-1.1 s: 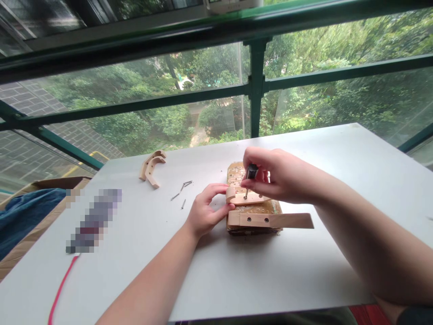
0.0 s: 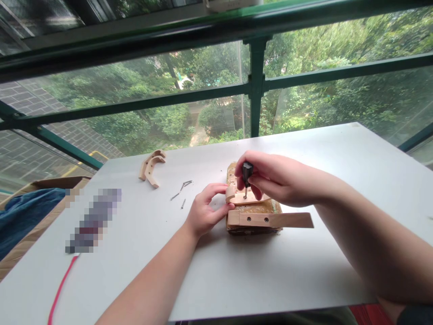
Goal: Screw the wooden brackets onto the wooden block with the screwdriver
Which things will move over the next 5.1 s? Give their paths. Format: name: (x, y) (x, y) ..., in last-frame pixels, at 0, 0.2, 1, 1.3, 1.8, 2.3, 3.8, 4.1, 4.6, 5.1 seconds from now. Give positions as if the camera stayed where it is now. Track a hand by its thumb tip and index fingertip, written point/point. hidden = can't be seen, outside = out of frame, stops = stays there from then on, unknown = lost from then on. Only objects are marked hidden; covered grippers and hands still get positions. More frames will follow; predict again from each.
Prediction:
black-handled screwdriver: (247, 174) (250, 176) (255, 171) (256, 170) (252, 174) (251, 171) (253, 178) (252, 177) (252, 177) (256, 172)
right hand: (251, 181)/(241, 181) (251, 185)/(246, 183) (247, 179)/(259, 173) (247, 179)/(250, 180) (241, 183)/(246, 186) (246, 176)/(246, 179) (245, 186)/(240, 186) (259, 186)/(245, 184) (253, 184)/(247, 184) (244, 182)/(264, 177)

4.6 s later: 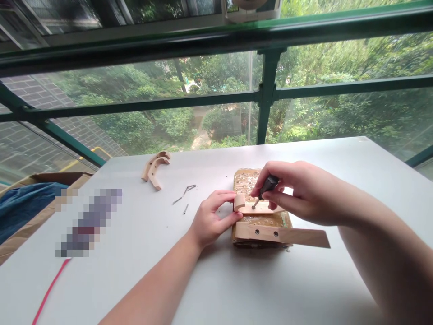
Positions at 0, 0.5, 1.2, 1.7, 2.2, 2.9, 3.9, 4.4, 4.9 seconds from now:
right hand: (267, 195)/(261, 194) (257, 192)/(278, 188) (257, 194)/(250, 190) (274, 197)/(259, 193) (265, 197)/(263, 192) (259, 194)/(259, 192) (271, 193)/(266, 188) (259, 190)/(261, 186) (275, 201)/(262, 197)

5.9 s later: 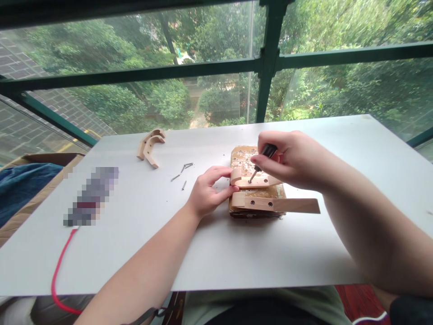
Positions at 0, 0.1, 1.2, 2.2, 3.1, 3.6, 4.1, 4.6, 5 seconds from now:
right hand: (256, 161)/(267, 163) (256, 160)/(253, 158) (262, 166)/(269, 160) (274, 167)/(261, 163) (258, 156)/(276, 160) (260, 164)/(269, 162) (260, 162)/(255, 157) (269, 166)/(257, 163) (260, 166)/(264, 162)

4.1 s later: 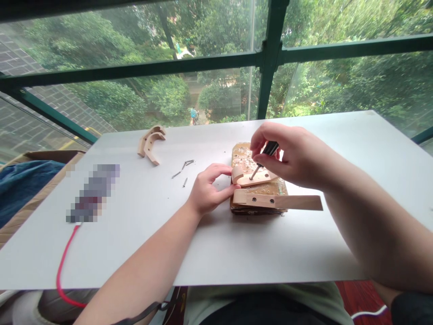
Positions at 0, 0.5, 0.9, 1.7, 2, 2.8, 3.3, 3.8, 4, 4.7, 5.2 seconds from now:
right hand: (261, 158)/(257, 153) (271, 162)/(258, 159) (262, 162)/(266, 158) (256, 163)/(255, 163) (256, 164)/(253, 164) (273, 164)/(259, 157) (262, 165)/(269, 156) (262, 155)/(262, 149) (263, 162)/(260, 159) (267, 163)/(263, 158) (256, 157)/(267, 157)

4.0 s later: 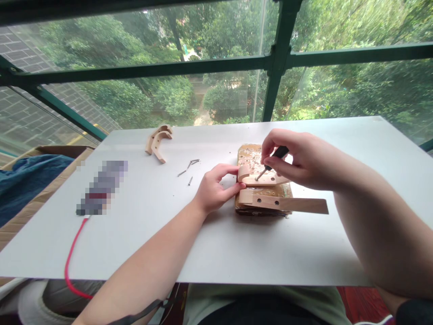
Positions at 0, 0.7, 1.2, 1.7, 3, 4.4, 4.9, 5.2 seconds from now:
right hand: (270, 164)/(267, 161) (274, 165)/(270, 159) (264, 159)/(275, 158) (280, 172)/(265, 168) (261, 162)/(260, 161) (261, 165)/(265, 163) (272, 173)/(255, 152) (276, 172)/(263, 166)

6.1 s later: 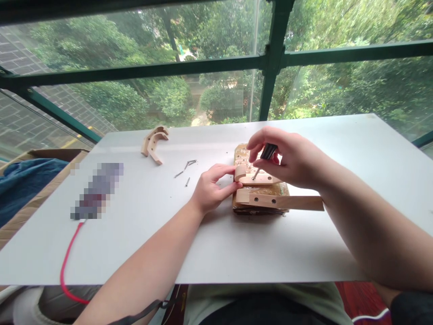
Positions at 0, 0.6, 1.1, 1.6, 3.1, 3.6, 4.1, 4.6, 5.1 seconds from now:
black-handled screwdriver: (267, 153) (270, 159) (275, 157) (269, 161) (270, 162) (274, 161) (276, 160) (267, 167) (270, 162)
right hand: (259, 166)/(251, 155) (278, 167)/(262, 162) (263, 164)/(284, 162) (268, 171)/(262, 169) (281, 170)/(268, 166) (268, 170)/(275, 167) (266, 159)/(290, 167) (266, 174)/(258, 177) (263, 174)/(256, 173)

